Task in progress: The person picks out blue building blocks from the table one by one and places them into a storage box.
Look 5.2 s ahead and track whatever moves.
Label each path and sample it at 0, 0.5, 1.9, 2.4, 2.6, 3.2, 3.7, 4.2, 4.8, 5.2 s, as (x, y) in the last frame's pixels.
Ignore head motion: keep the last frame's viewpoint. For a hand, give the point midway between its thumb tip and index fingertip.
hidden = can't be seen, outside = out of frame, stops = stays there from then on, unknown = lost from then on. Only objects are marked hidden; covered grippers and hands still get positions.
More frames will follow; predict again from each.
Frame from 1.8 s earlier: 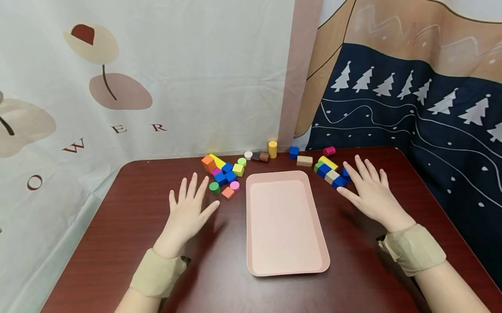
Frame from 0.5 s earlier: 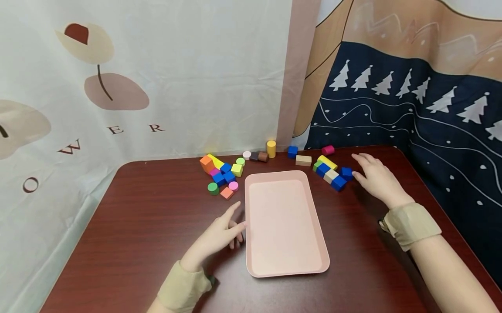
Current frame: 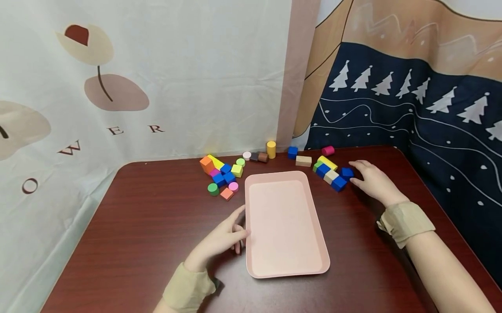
blue cube block: (347, 173) (347, 173) (347, 173) (342, 167) (337, 165) (323, 163) (310, 165) (294, 171) (275, 177) (266, 181)
right hand: (345, 171) (342, 173) (343, 174) (338, 166) (333, 165) (319, 163) (304, 165) (287, 170) (268, 177) (259, 181)

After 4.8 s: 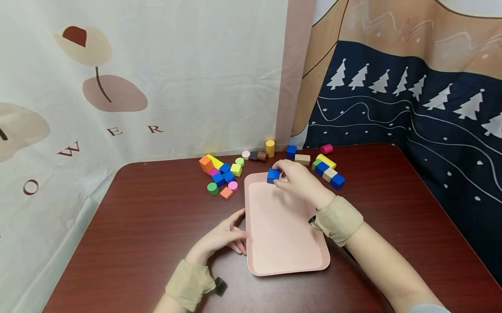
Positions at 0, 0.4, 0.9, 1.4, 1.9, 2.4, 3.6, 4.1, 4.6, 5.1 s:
blue cube block: (274, 176) (265, 180) (261, 186) (259, 190) stops
right hand: (267, 176) (258, 180) (253, 185) (252, 190) (251, 190) (253, 191) (255, 176) (275, 166) (302, 162) (322, 166)

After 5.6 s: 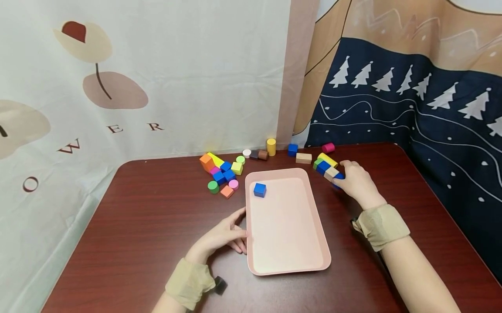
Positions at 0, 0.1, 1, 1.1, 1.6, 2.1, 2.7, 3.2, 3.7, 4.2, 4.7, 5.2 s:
blue cube block: (338, 179) (338, 179) (339, 178) (338, 178) (339, 178) (340, 178) (339, 177) (337, 175) (333, 170) (323, 165) (306, 164) (287, 165)
right hand: (331, 172) (332, 173) (332, 178) (332, 178) (332, 180) (332, 179) (332, 178) (330, 174) (324, 170) (314, 165) (296, 163) (277, 166)

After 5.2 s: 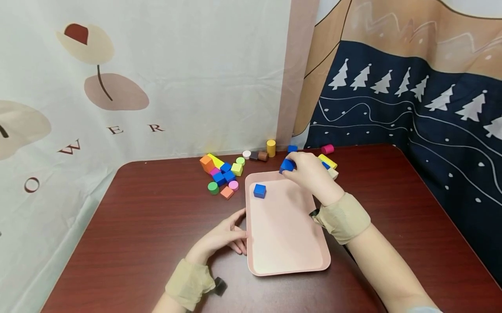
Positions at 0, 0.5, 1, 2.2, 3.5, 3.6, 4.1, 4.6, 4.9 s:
blue cube block: (287, 166) (278, 171) (277, 177) (277, 187) stops
right hand: (277, 167) (269, 172) (267, 177) (267, 189) (267, 191) (267, 191) (267, 190) (267, 189) (270, 183)

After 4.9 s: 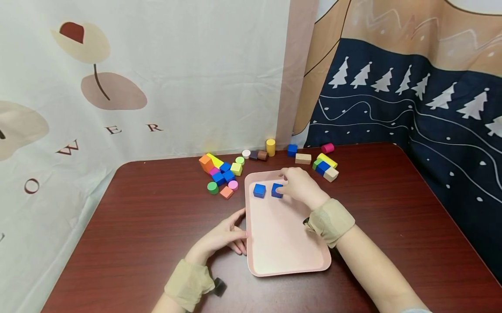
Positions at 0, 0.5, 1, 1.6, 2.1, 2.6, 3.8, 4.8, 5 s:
right hand: (270, 183) (278, 173) (298, 161) (310, 161) (314, 164) (315, 166) (317, 166) (317, 161) (316, 160)

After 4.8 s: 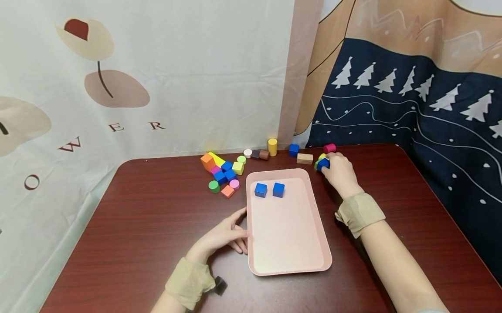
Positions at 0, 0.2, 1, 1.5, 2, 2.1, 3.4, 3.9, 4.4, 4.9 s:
blue cube block: (323, 164) (323, 163) (315, 159) (307, 161) (300, 166) (298, 168) (294, 183) (293, 187) stops
right hand: (319, 161) (318, 160) (309, 156) (300, 159) (293, 164) (291, 165) (283, 182) (283, 185) stops

